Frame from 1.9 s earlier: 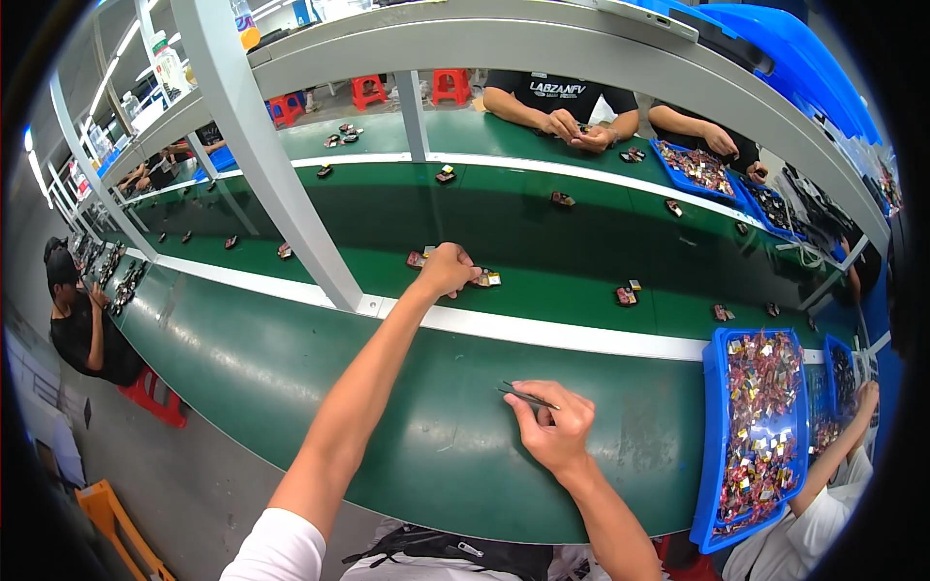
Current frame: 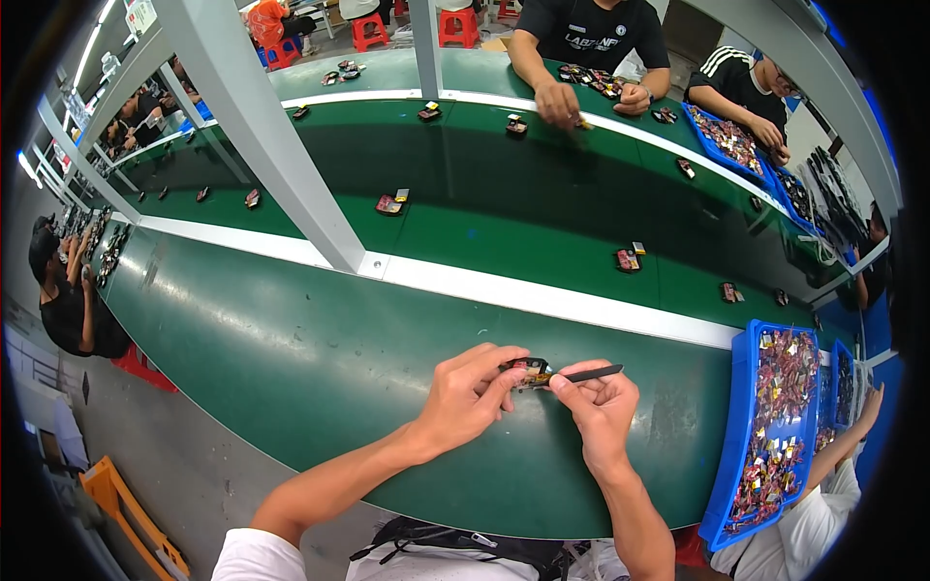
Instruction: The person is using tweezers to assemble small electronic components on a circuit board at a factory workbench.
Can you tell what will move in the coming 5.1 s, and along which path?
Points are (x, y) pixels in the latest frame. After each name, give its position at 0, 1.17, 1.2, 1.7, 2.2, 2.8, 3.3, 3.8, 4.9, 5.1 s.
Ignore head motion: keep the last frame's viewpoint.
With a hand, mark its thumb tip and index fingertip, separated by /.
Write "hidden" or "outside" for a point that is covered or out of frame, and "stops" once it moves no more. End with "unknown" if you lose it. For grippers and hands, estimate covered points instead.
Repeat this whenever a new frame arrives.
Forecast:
black tweezers: (587, 375) (577, 399) (576, 399) (579, 399) (577, 397) (567, 406) (562, 414) (554, 416) (565, 398) (584, 383)
small black circuit module with battery: (529, 373) (537, 372) (538, 372) (540, 377) (534, 377) (533, 378) (533, 382) (539, 386) (416, 218) (416, 218)
small black circuit module with battery: (628, 259) (628, 259) (628, 259) (628, 259) (628, 259) (628, 259) (628, 259) (628, 259) (513, 250) (513, 325)
left hand: (519, 374)/(528, 355) (516, 363)/(527, 353) (515, 362)/(526, 354) (518, 366)/(528, 356) (514, 362)/(524, 357) (515, 364)/(527, 357) (523, 374)/(528, 363) (523, 372)/(525, 362) (513, 239)/(500, 250) (512, 317)/(504, 322)
right hand: (559, 377)/(565, 373) (552, 391)/(563, 388) (551, 391)/(562, 389) (551, 393)/(561, 391) (546, 393)/(558, 387) (542, 401)/(553, 397) (540, 402)/(545, 405) (533, 401)/(536, 403) (545, 393)/(556, 390) (560, 384)/(572, 380)

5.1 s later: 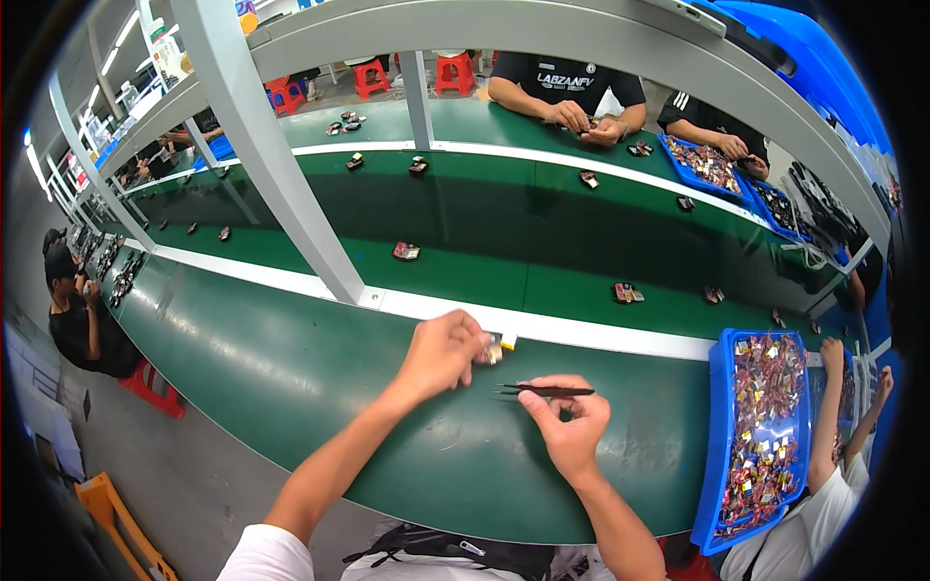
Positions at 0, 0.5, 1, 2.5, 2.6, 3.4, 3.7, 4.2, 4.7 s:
black tweezers: (549, 391) (550, 386) (552, 388) (559, 388) (559, 388) (553, 398) (550, 398) (545, 397) (535, 404)
small black circuit module with battery: (491, 349) (476, 369) (482, 363) (482, 365) (483, 365) (482, 357) (477, 357) (467, 355) (458, 350)
left hand: (485, 337)/(479, 342) (491, 374)/(485, 373) (493, 375)/(488, 372) (493, 371)/(502, 375) (494, 372)/(504, 375) (490, 373)/(504, 367) (488, 375)/(500, 369) (482, 372)/(495, 371) (478, 367)/(492, 369)

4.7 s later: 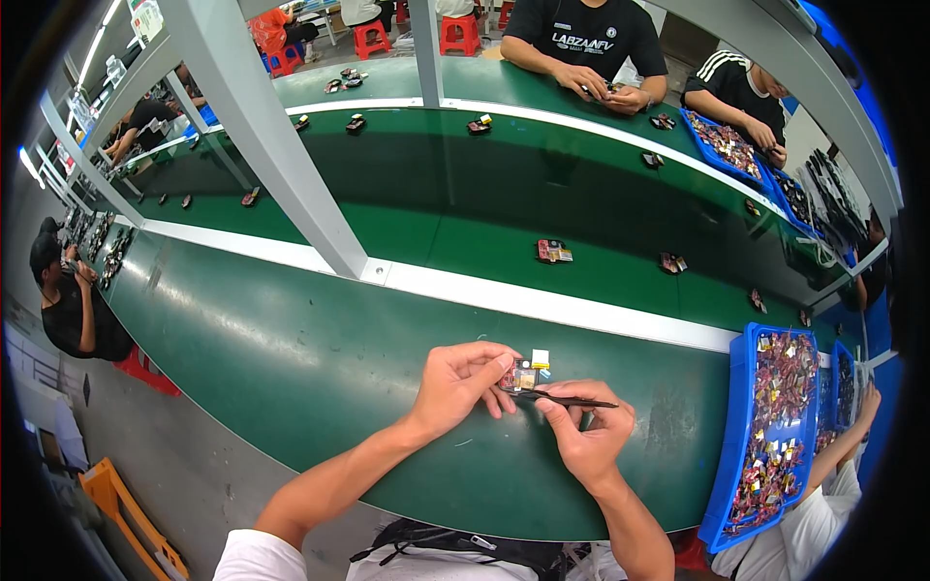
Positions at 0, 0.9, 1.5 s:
black tweezers: (568, 401) (558, 415) (548, 422)
left hand: (507, 358)/(520, 359) (521, 379)/(523, 370) (514, 379)/(512, 370)
right hand: (542, 397)/(554, 391) (533, 406)/(538, 408) (525, 409)/(527, 412)

